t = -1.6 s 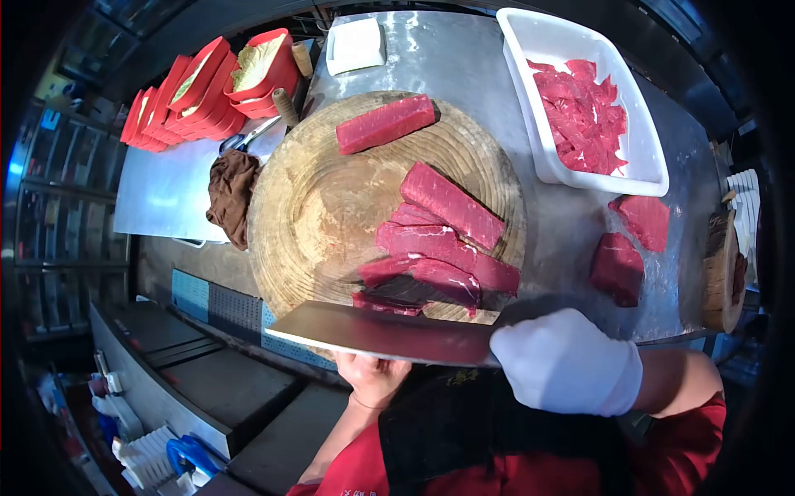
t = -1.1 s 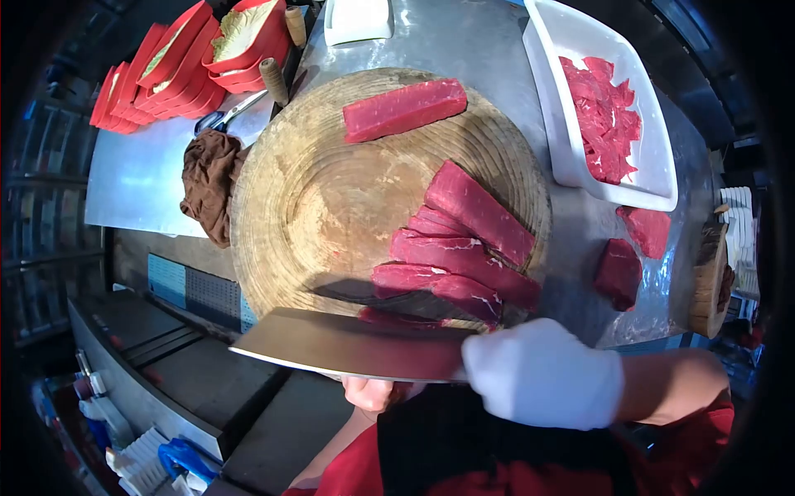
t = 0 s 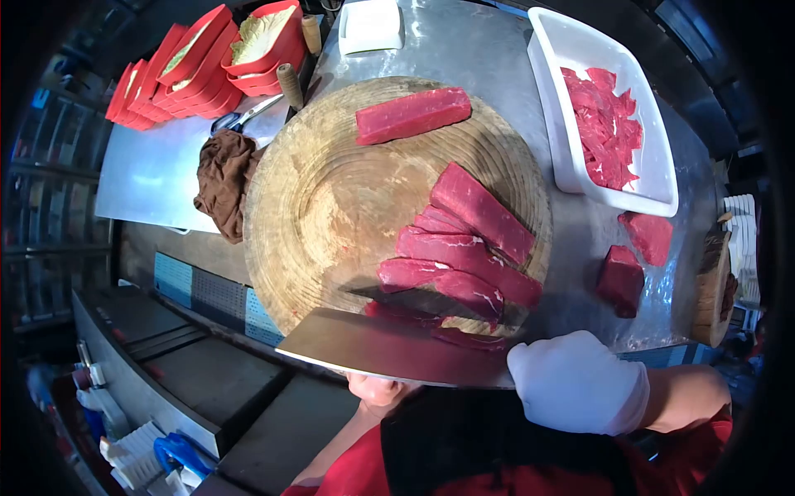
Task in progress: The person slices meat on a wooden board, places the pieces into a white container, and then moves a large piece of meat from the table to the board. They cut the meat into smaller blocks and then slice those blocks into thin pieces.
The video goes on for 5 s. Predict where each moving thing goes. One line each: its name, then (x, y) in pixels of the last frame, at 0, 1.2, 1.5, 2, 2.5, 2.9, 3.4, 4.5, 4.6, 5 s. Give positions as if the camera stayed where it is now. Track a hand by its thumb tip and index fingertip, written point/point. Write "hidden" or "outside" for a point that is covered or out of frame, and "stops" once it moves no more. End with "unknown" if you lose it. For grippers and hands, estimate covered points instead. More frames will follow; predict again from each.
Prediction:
steel cleaver: (404, 350) (381, 344) (334, 292) (420, 359) (317, 316) (372, 336) (383, 353) (397, 358) (356, 344) (334, 310)
small chunk of red meat: (401, 315) (399, 318) (397, 335) (401, 322) (388, 324) (393, 355) (397, 324) (397, 326) (397, 327) (397, 350)
left hand: (416, 350)/(403, 349) (413, 346)/(400, 346) (408, 341)/(405, 343) (422, 351)/(407, 347) (413, 341)/(405, 337) (403, 345)/(395, 340) (404, 354)/(390, 354) (413, 355)/(394, 351) (405, 353)/(387, 349) (400, 349)/(387, 347)
right hand: (529, 384)/(537, 379) (513, 380)/(520, 374) (439, 334)/(444, 325) (542, 392)/(548, 387) (416, 359)/(424, 348) (508, 376)/(512, 366) (516, 386)/(519, 380) (526, 389)/(531, 382) (480, 386)/(488, 375) (456, 355)/(459, 343)

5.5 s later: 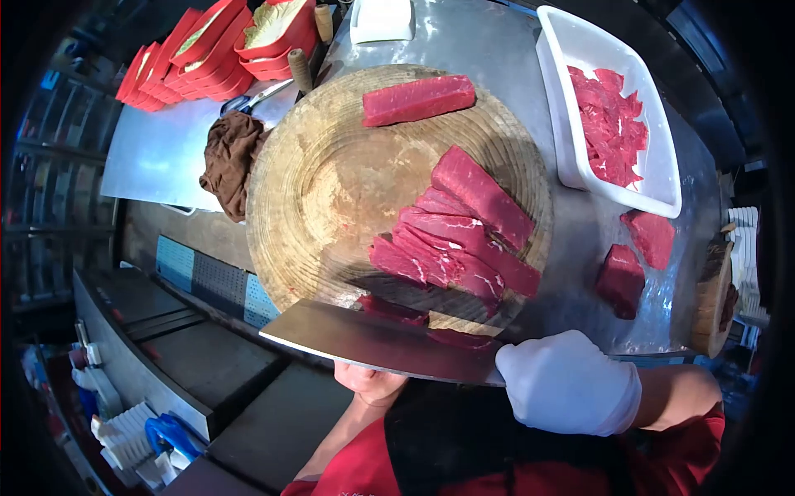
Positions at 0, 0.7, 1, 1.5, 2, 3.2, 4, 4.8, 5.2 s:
steel cleaver: (388, 343) (348, 271) (380, 343) (307, 308) (374, 336) (381, 348) (333, 271) (342, 338) (320, 308)
small chunk of red meat: (393, 311) (390, 331) (393, 315) (381, 344) (387, 333) (392, 325) (389, 339) (381, 344) (388, 340)
left hand: (405, 334)/(387, 343) (392, 331)/(384, 327) (400, 331)/(387, 332) (394, 332)/(385, 329) (394, 330)/(377, 325) (391, 331)/(376, 330) (386, 336)/(379, 339) (390, 337)/(375, 333) (389, 338)/(378, 340)
right hand: (515, 385)/(524, 379) (456, 330)/(468, 329) (514, 386)/(523, 382) (410, 358)/(418, 348) (506, 384)/(513, 377) (510, 388)/(516, 384) (430, 334)/(443, 329) (472, 378)/(476, 369) (435, 356)/(441, 345)

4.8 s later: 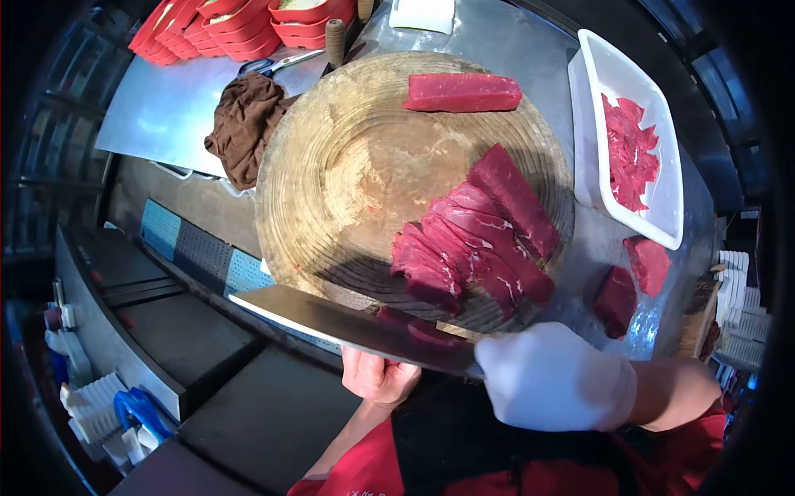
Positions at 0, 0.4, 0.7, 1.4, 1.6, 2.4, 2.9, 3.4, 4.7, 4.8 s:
steel cleaver: (360, 330) (345, 295) (403, 352) (326, 311) (374, 269) (371, 335) (305, 325) (392, 258) (585, 314) (566, 318)
small chunk of red meat: (397, 340) (404, 333) (399, 334) (392, 347) (403, 338) (389, 351) (365, 343) (402, 341) (380, 266) (380, 266)
left hand: (407, 332)/(393, 327) (406, 334)/(397, 335) (413, 333)/(390, 331) (400, 331)/(390, 336) (395, 334)/(390, 337) (407, 328)/(385, 330) (374, 330)/(372, 334) (392, 335)/(391, 336) (499, 306)/(501, 224) (500, 318)/(504, 242)
right hand: (497, 381)/(501, 372) (463, 356)/(469, 346) (536, 390)/(540, 385) (443, 358)/(449, 353) (454, 338)/(467, 334) (509, 387)/(510, 377) (409, 373)/(417, 362) (463, 318)/(472, 317) (583, 386)/(585, 400) (571, 393)/(575, 406)

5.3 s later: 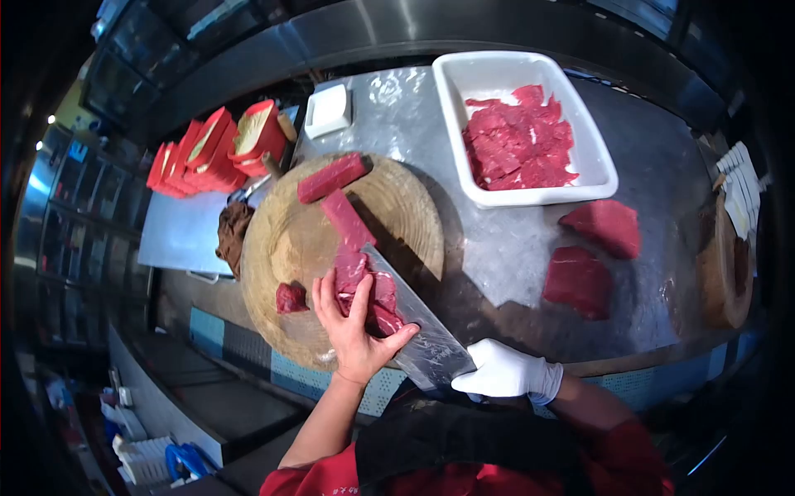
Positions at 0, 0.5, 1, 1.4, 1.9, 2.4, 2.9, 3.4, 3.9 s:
steel cleaver: (420, 329) (595, 244) (581, 234) (587, 232) (636, 278) (612, 269) (508, 238) (394, 254) (389, 260)
small chunk of red meat: (291, 298) (291, 298) (291, 298) (291, 298) (291, 298) (291, 298) (286, 298) (279, 295) (287, 314)
pile of thin meat slices: (369, 295) (530, 102) (508, 138) stops
left hand: (416, 326)/(366, 277) (546, 84)/(526, 46) (330, 266)/(324, 243) (365, 272)/(346, 243) (342, 266)/(329, 244) (314, 173)/(305, 152) (301, 305)/(279, 287) (271, 302)/(279, 271) (277, 310)/(295, 291)
right hand: (453, 384)/(461, 387) (588, 371)/(583, 362) (593, 331)/(589, 333) (597, 316)/(593, 318) (625, 350)/(625, 357) (609, 348)/(605, 351) (531, 331)/(522, 325) (445, 330)/(455, 332) (438, 330)/(458, 332)

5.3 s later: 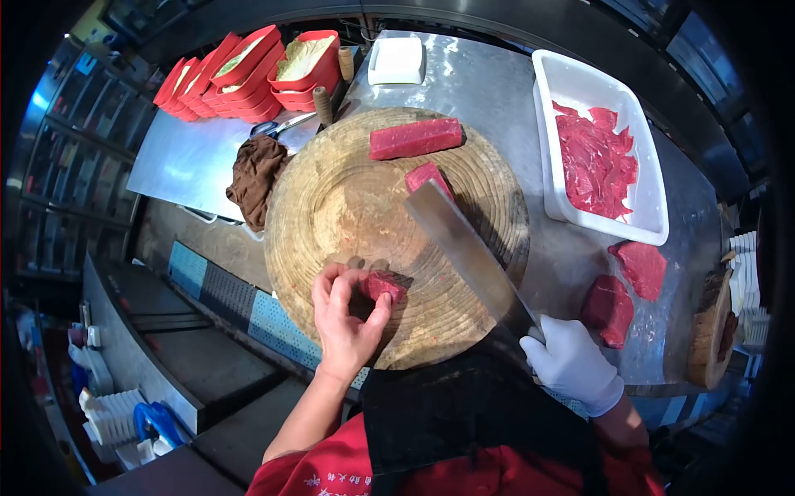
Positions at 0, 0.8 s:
steel cleaver: (470, 258) (421, 313)
left hand: (380, 293)/(367, 276) (390, 304)/(384, 287)
right hand: (527, 342)/(543, 348) (516, 370)/(525, 365)

